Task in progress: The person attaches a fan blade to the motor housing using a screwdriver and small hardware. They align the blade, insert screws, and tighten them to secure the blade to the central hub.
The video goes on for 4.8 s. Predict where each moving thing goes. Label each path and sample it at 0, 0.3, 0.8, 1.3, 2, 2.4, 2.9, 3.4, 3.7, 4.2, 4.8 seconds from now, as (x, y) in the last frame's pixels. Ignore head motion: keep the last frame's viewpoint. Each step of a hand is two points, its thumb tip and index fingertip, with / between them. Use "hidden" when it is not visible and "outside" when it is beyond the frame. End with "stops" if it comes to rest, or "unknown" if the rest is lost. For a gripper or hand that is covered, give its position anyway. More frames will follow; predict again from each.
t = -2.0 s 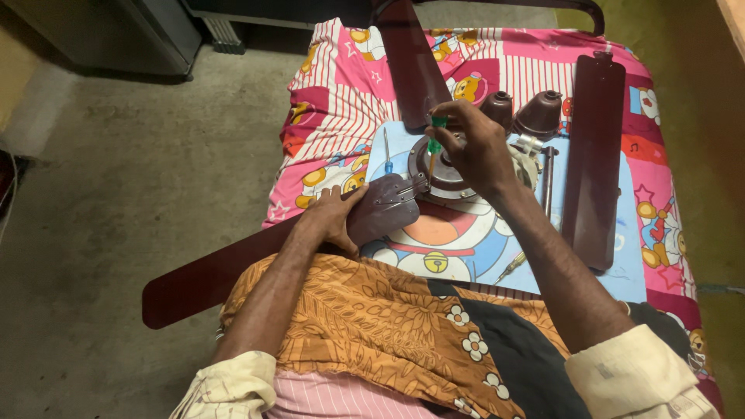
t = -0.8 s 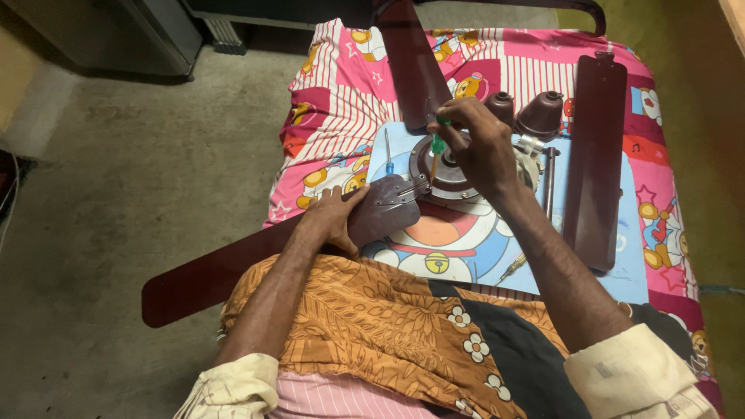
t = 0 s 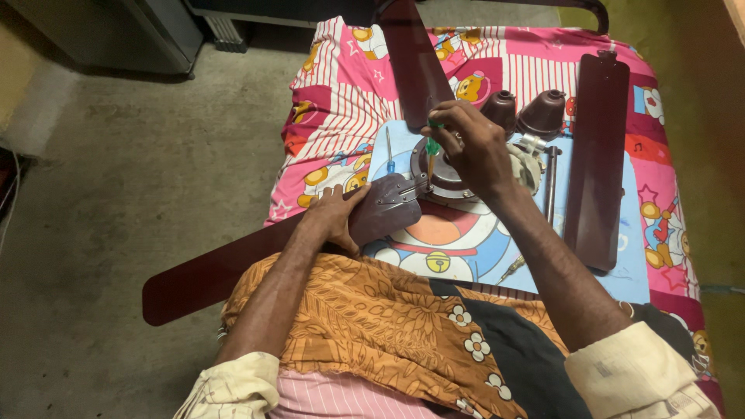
maroon fan blade: (275, 247) (275, 246) (274, 247) (273, 247) (272, 246) (273, 247) (273, 246) (271, 239) (266, 236) stops
left hand: (353, 261)/(368, 183) (353, 261)/(368, 183) (354, 262)/(368, 184) (354, 261)/(368, 184) (354, 262)/(369, 183) (354, 261)/(369, 183) (353, 260)/(369, 184) (346, 255)/(368, 182) stops
right hand: (425, 132)/(435, 119) (421, 133)/(429, 122) (426, 131)/(430, 120) (426, 131)/(429, 123) (426, 132)/(429, 123) (425, 135)/(427, 126) (419, 141)/(424, 124) (423, 153)/(421, 143) (432, 163)/(426, 148) (425, 168)/(431, 142) (432, 171)/(427, 114)

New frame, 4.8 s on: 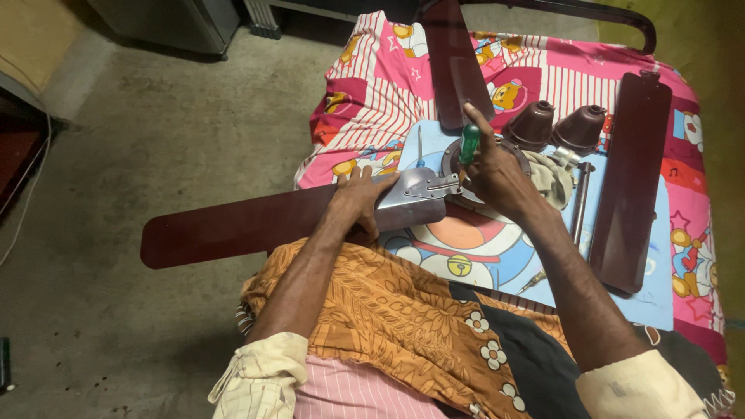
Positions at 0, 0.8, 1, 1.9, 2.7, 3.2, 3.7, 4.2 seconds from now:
right hand: (469, 168)/(475, 109) (464, 166)/(487, 102) (469, 165)/(496, 100) (467, 139)/(468, 111) (474, 126)/(492, 119) (469, 123)/(487, 118) (462, 130)/(477, 122) (459, 130)/(481, 124)

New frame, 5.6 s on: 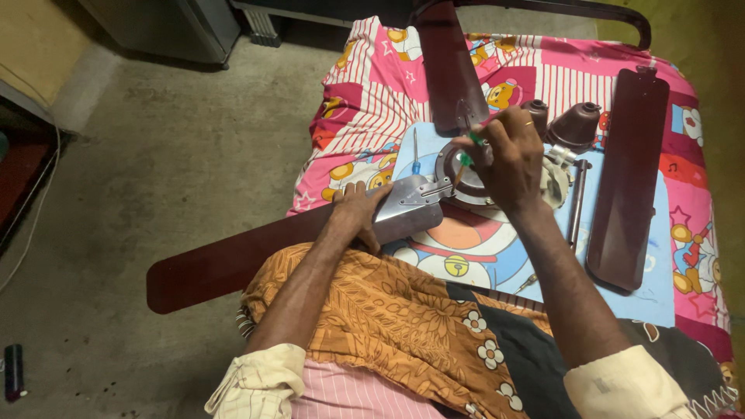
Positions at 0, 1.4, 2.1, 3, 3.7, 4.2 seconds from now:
green-handled screwdriver: (466, 158) (461, 154) (461, 157) (467, 150) (526, 150) (625, 239)
maroon fan blade: (293, 239) (289, 237) (289, 238) (293, 237) (306, 231) (313, 230)
left hand: (372, 254)/(391, 183) (371, 253)/(389, 182) (371, 254)/(388, 182) (369, 252)/(390, 182) (392, 238)/(397, 174) (449, 213)/(453, 176)
right hand: (456, 139)/(479, 134) (458, 138)/(470, 132) (451, 143)/(473, 133) (467, 143)/(485, 121) (544, 137)/(576, 121) (657, 194)/(659, 192)

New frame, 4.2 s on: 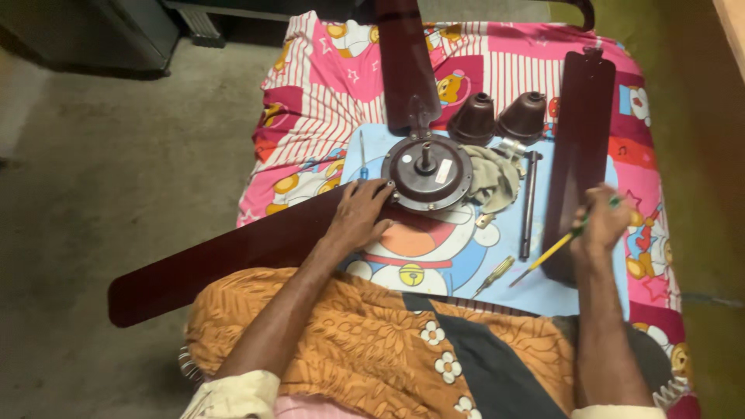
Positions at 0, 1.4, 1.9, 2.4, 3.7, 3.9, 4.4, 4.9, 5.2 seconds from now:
green-handled screwdriver: (570, 235) (541, 201) (536, 199) (530, 203) (537, 195) (528, 199) (430, 235) (439, 227) (460, 218)
beige cloth rag: (492, 180) (492, 180) (501, 154) (480, 137) stops
left hand: (391, 223)/(391, 185) (510, 217)/(524, 197) (491, 138)/(491, 133) (510, 199)/(517, 189) (511, 185)/(506, 182) (478, 187)/(481, 193) (406, 211)/(412, 227) (398, 194)/(397, 192) (394, 178)/(394, 172)
right hand: (598, 188)/(599, 185) (526, 199)/(530, 196) (520, 200)/(527, 191) (524, 200)/(521, 194) (518, 189)/(520, 182) (497, 199)/(495, 184) (415, 226)/(415, 217) (421, 220)/(423, 212) (440, 211)/(443, 203)

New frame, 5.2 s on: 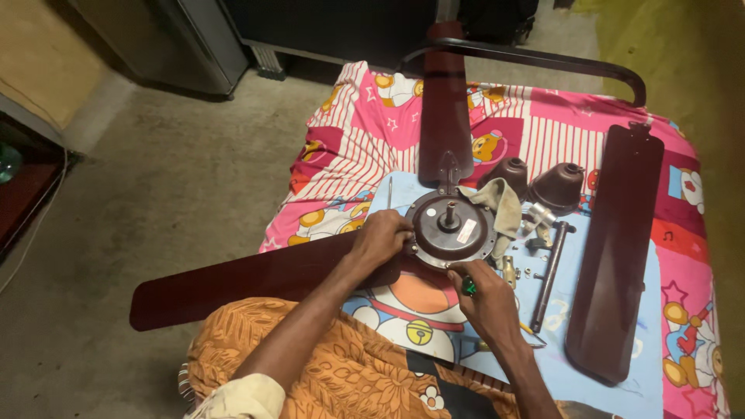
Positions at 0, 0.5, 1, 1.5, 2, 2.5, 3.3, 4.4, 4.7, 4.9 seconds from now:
green-handled screwdriver: (470, 286) (477, 287) (490, 285) (487, 245) (456, 223) (454, 224) (454, 226) (480, 226) (435, 195) (418, 196)
dark metal downrod: (549, 277) (549, 277) (549, 277) (549, 277) (546, 273) (531, 299) stops
right hand: (450, 276)/(455, 268) (457, 275)/(460, 267) (470, 273)/(473, 259) (465, 238)/(477, 207) (440, 218)/(454, 215) (440, 219)/(456, 218) (439, 219)/(453, 215) (484, 196)/(480, 172) (443, 181)/(453, 156) (428, 181)/(429, 157)

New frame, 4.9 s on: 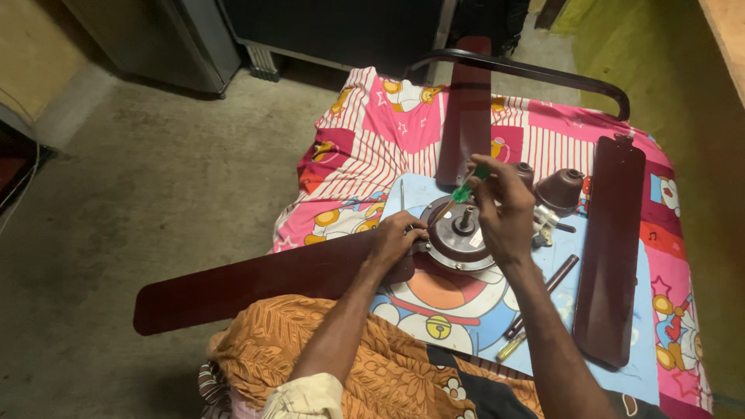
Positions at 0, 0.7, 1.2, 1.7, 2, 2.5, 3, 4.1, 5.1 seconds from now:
green-handled screwdriver: (462, 193) (449, 193) (438, 191) (436, 192) (437, 203) (449, 197) (469, 208) (520, 305) (493, 292)
right hand: (472, 179)/(474, 157) (456, 183)/(455, 161) (437, 176)/(449, 165) (437, 177)/(450, 172) (435, 190)/(453, 184) (448, 179)/(462, 172) (480, 193)/(493, 184) (565, 300)/(569, 299) (463, 224)/(467, 220)

